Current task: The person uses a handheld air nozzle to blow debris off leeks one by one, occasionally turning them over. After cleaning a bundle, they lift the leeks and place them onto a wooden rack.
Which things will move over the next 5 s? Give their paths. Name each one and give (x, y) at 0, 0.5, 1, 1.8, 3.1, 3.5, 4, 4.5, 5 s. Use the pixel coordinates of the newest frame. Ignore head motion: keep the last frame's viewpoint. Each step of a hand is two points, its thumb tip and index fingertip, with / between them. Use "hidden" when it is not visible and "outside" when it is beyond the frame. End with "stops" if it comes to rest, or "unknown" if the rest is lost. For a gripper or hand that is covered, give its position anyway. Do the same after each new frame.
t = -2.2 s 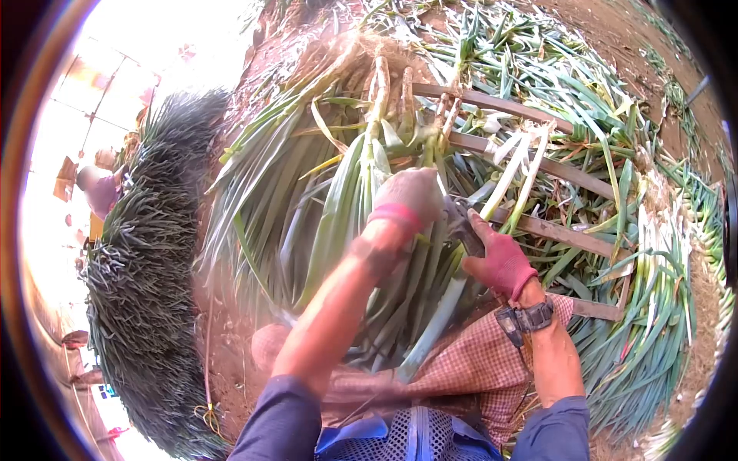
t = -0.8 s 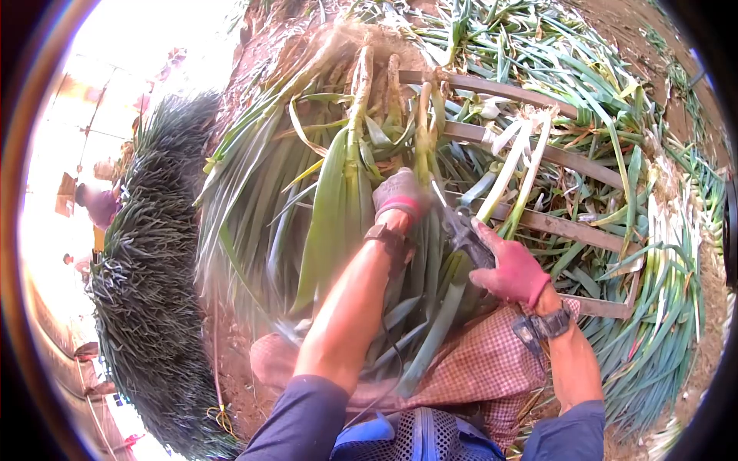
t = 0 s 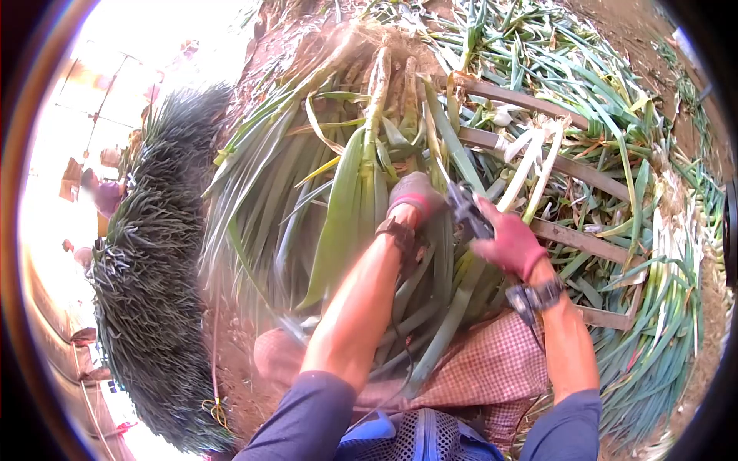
handheld air nozzle: (466, 210) (529, 244) (477, 244) (461, 154) (473, 239) (408, 199) (399, 113) (413, 168) (436, 158)
slender leek: (436, 190) (512, 247) (501, 231) hidden hidden hidden hidden hidden hidden
slender leek: (449, 159) (449, 159) (432, 182) (431, 176) (547, 265) stops
thick leek: (367, 171) (367, 171) (367, 171) (367, 171) (369, 171) (369, 169) (372, 167) (376, 173) (415, 199)
left hand: (442, 199)/(423, 192) (516, 281)/(510, 272) (441, 209)/(436, 198) (444, 200)/(425, 185) (375, 156)/(361, 142) (380, 163)/(358, 155) (390, 168)/(362, 154) (398, 179)/(369, 171) (424, 223)/(396, 214)
right hand: (480, 244)/(480, 195) (528, 277)/(543, 221) (494, 284)/(493, 233) (470, 174)/(474, 138) (481, 283)/(492, 217) (424, 239)/(427, 183) (401, 132)/(414, 97) (425, 198)/(433, 151) (441, 183)/(454, 140)

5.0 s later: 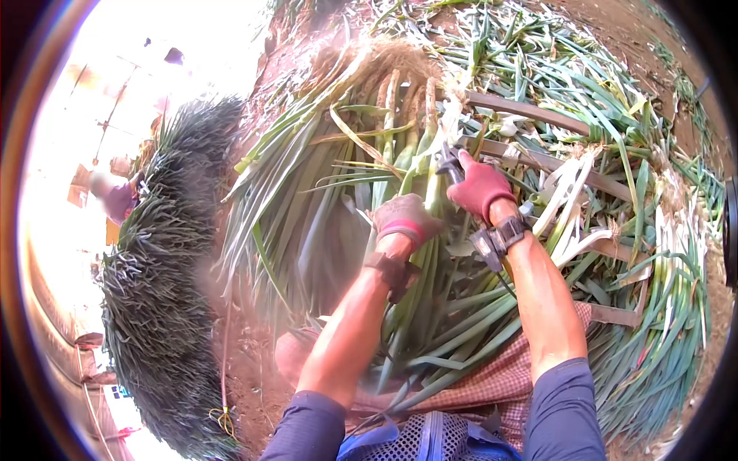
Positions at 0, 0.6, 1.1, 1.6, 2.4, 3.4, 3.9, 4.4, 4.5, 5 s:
handheld air nozzle: (451, 165) (518, 261) (513, 224) (475, 208) (450, 127) (530, 226) (477, 209) (449, 192) (445, 184) (428, 122)
thick leek: (434, 202) (467, 222) (508, 242) (536, 228) stops
leek with white stalk: (427, 161) (427, 161) (427, 161) (424, 169) (428, 158) (515, 219) (505, 189) stops
left hand: (442, 224)/(415, 218) (486, 226)/(458, 221) (496, 230)/(483, 232) (435, 181)/(432, 170) (440, 170)/(425, 149) (505, 237)/(494, 231) (419, 174)/(416, 169) (409, 158)/(401, 143) (411, 158)/(402, 142) (415, 158)/(402, 149)
right hand: (456, 187)/(466, 148) (526, 305)/(535, 249) (525, 264)/(528, 210) (499, 233)/(484, 191) (461, 143)/(460, 113) (533, 260)/(542, 209) (488, 242)/(489, 193) (465, 220)/(459, 181) (458, 215)/(454, 171) (438, 135)/(442, 111)

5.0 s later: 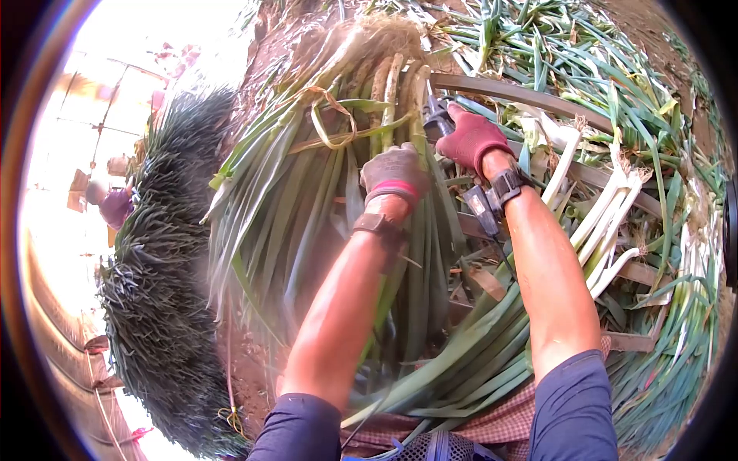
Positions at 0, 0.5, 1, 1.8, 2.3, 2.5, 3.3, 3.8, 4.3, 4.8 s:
handheld air nozzle: (438, 121) (475, 224) (506, 276) (480, 177) (530, 275) (571, 277) (499, 268) (436, 241) (414, 132) (454, 254)
leek with white stalk: (415, 167) (427, 181) (450, 217) (459, 216) (517, 249) (535, 255) (520, 257) stops
slender leek: hidden hidden hidden hidden hidden (406, 187) (406, 187) (387, 202) (395, 197) (421, 225)
left hand: (422, 168)/(405, 156) (440, 196)/(413, 190) (460, 223)/(443, 218) (460, 204)/(440, 197) (519, 262)/(509, 247) (528, 259)/(524, 241) (445, 223)/(426, 201) (390, 212)/(370, 187) (395, 216)/(377, 192) (426, 246)/(408, 223)
right hand: (452, 140)/(456, 106) (496, 265)/(493, 205) (521, 323)/(523, 258) (494, 206)/(494, 154) (537, 319)/(547, 249) (571, 321)/(594, 255) (513, 314)/(522, 239) (453, 278)/(455, 212) (422, 158)/(432, 114) (467, 303)/(477, 230)

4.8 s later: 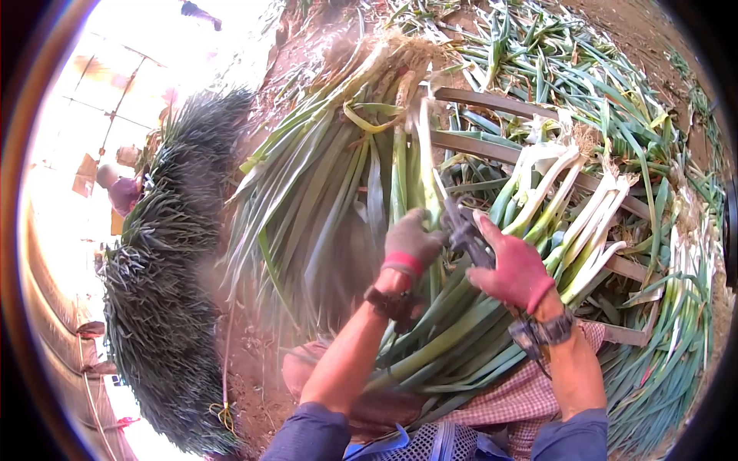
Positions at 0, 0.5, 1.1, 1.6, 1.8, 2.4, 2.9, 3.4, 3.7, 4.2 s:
handheld air nozzle: (464, 230) (501, 240) (445, 185) (438, 124) (443, 125) (483, 238) (467, 221) (462, 209) (458, 156) (462, 156)
slender leek: (434, 213) (459, 196) (459, 196) (459, 196) (459, 196) (459, 196) hidden hidden hidden hidden
leek with white stalk: hidden (425, 169) (415, 173) (422, 165) (425, 165) (457, 216) (460, 198) stops
leek with white stalk: (399, 179) (399, 179) (399, 179) (399, 179) (399, 179) (399, 179) (404, 183) (430, 185) stops
left hand: (438, 229)/(422, 210) (454, 220)/(443, 206) (412, 180)/(408, 164) (431, 170)/(415, 162) (433, 175)/(417, 171) (469, 235)/(452, 229) (406, 178)/(395, 166) (439, 193)/(436, 188) (438, 190)/(424, 173) (440, 192)/(425, 175)
right hand: (474, 271)/(482, 212) (507, 277)/(519, 218) (458, 213)/(461, 170) (447, 144)/(451, 114) (452, 141)/(456, 109) (492, 271)/(498, 214) (479, 260)/(484, 202) (473, 242)/(476, 193) (467, 181)/(470, 140) (471, 182)/(473, 145)

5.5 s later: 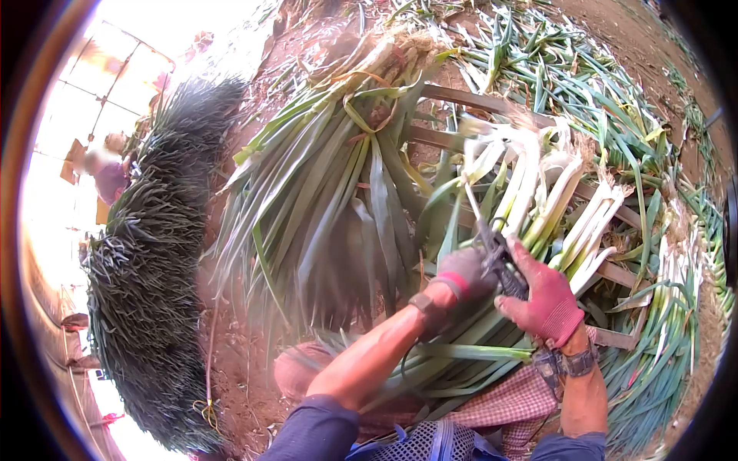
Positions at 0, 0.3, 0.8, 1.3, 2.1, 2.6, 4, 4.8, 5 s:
handheld air nozzle: (499, 262) (521, 220) (461, 240) (444, 226) (438, 153) (444, 162) (472, 218) (385, 211) (394, 162)
leek with white stalk: (505, 236) (484, 233) hidden hidden hidden hidden hidden hidden hidden
long leafy leek: hidden hidden (387, 184) (386, 189) (401, 181) (404, 184) (399, 196) stops
thick leek: hidden hidden hidden hidden hidden (302, 134) (296, 139) (338, 181) (342, 183)
left hand: (490, 271)/(486, 258) (439, 223)/(419, 203) (391, 206)/(385, 207) (394, 206)/(377, 202) (402, 193)/(396, 177) (405, 203)/(401, 188) (326, 156)/(299, 128) (352, 215)/(318, 193) (343, 205)/(318, 197)
right hand: (502, 300)/(515, 234) (518, 253)/(539, 203) (468, 277)/(478, 219) (453, 268)/(462, 209) (445, 177)/(454, 139) (447, 187)/(460, 148) (476, 257)/(489, 201) (395, 247)/(408, 192) (396, 190)/(412, 146)

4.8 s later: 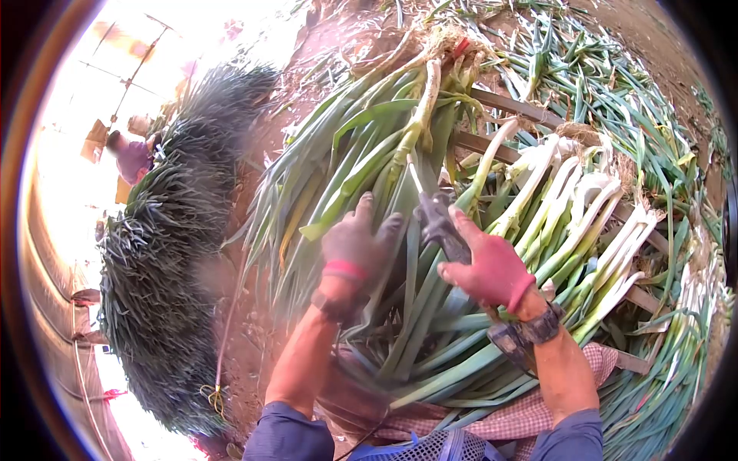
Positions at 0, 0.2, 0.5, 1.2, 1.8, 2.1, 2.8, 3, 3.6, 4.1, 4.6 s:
handheld air nozzle: (438, 222) (448, 171) (453, 123) (499, 241) (537, 239) (500, 240) (442, 194) (444, 156) (460, 211) (557, 206) (474, 225)
thick leek: (386, 184) (388, 186) (397, 186) (426, 211) (500, 257) (500, 257) hidden hidden hidden hidden hidden
leek with white stalk: hidden hidden hidden hidden (380, 139) (382, 140) (393, 158) (404, 157) (420, 182) (530, 285) (518, 284)
left hand: (401, 222)/(363, 195) (390, 210)/(362, 199) (393, 210)/(367, 195) (422, 245)/(411, 225) (448, 309)/(441, 286) (382, 169)/(363, 158) (385, 209)/(360, 189) (418, 164)/(396, 147) (433, 192)/(419, 189) (517, 277)/(512, 255) (393, 178)/(381, 168)
right hand: (448, 261)/(462, 204) (450, 201)/(466, 155) (454, 149)/(467, 116) (497, 286)/(511, 225) (534, 278)/(554, 221) (503, 283)/(516, 218) (452, 234)/(461, 179) (450, 185)/(463, 140) (470, 253)/(477, 191) (555, 247)/(576, 192) (476, 266)/(488, 204)

